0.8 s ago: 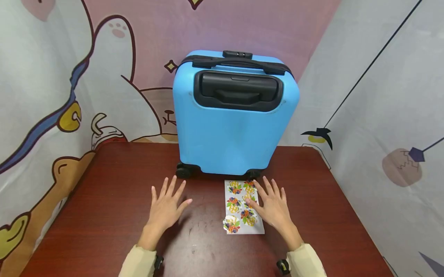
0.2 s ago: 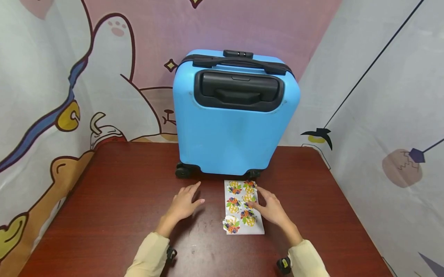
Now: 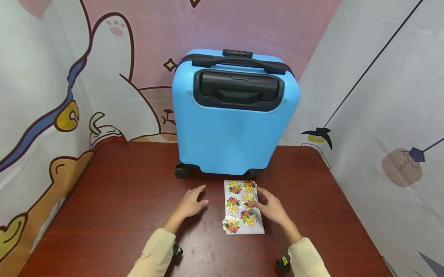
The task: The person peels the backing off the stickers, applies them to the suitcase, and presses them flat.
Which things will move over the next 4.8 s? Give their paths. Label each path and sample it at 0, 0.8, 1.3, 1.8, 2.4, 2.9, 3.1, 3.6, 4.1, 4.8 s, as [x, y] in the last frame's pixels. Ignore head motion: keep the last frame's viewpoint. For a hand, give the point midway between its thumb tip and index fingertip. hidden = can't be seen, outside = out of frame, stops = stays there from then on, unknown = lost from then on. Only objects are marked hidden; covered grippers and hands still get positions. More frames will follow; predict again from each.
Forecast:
left hand: [211, 193] [227, 189] stops
right hand: [259, 195] [262, 191] [261, 191] [262, 192] [262, 192] [261, 191] [262, 189] [261, 190] [261, 191] [267, 186]

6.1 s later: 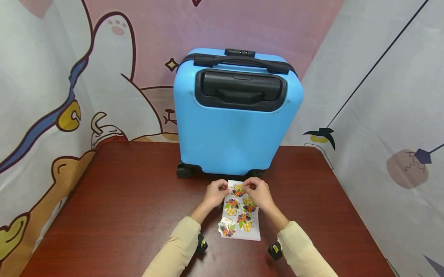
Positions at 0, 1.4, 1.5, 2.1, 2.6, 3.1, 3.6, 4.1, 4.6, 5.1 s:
colorful fruit sticker: [238, 190] [239, 192] [239, 192] [241, 191] [240, 188] [238, 186] [233, 176] [223, 164] [215, 152] [210, 143]
left hand: [235, 191] [234, 188] [233, 188] [229, 188] [234, 188] [235, 187] [230, 176] [220, 163] [211, 151] [205, 140]
right hand: [248, 188] [250, 190] [250, 191] [252, 190] [252, 188] [250, 185] [244, 175] [235, 165] [227, 153] [222, 143]

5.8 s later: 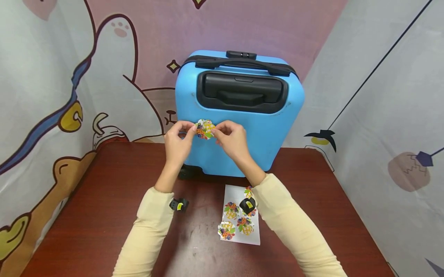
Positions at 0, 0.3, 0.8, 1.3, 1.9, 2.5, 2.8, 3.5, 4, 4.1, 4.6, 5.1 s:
colorful fruit sticker: [204, 129] [204, 125] [204, 121] stops
right hand: [217, 131] [217, 126] [217, 121] [217, 120] [218, 120] [212, 126] [208, 117] [207, 129] [210, 116] [209, 118] [210, 132] [219, 137]

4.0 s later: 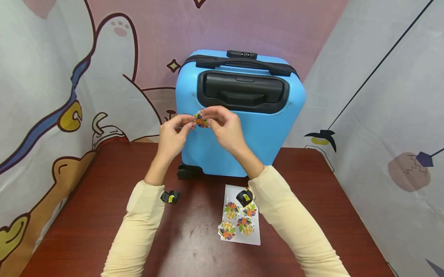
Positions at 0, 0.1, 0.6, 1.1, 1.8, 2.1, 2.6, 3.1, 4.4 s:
left hand: [198, 120] [198, 120] [198, 121] [200, 126] [214, 155] [223, 172] [227, 188] [230, 190] [230, 186]
right hand: [210, 116] [210, 118] [211, 132] [219, 137] [241, 169] [252, 182] [264, 191] stops

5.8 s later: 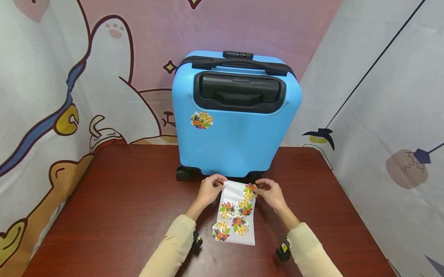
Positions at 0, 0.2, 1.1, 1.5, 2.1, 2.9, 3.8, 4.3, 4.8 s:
colorful fruit sticker: [250, 191] [251, 192] [248, 194] [249, 195] [248, 192] [237, 191] [230, 169] [228, 155] [228, 141]
left hand: [231, 184] [231, 184] [230, 184] [229, 185] [224, 187] [234, 192] [228, 169] [224, 155] [224, 141]
right hand: [260, 187] [258, 188] [259, 191] [260, 193] [259, 191] [248, 188] [241, 169] [239, 155] [241, 142]

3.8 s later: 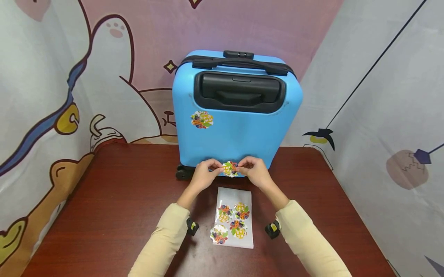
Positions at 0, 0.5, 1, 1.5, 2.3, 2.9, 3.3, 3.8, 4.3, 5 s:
colorful fruit sticker: [230, 168] [228, 155] [228, 141] [228, 131] [228, 125] stops
left hand: [228, 169] [224, 155] [225, 140] [225, 130] [224, 123] [224, 122] [224, 122] [224, 121] [223, 121] [223, 125]
right hand: [241, 168] [239, 155] [241, 142] [242, 132] [240, 126] [240, 124] [241, 123] [241, 122] [242, 123] [238, 129]

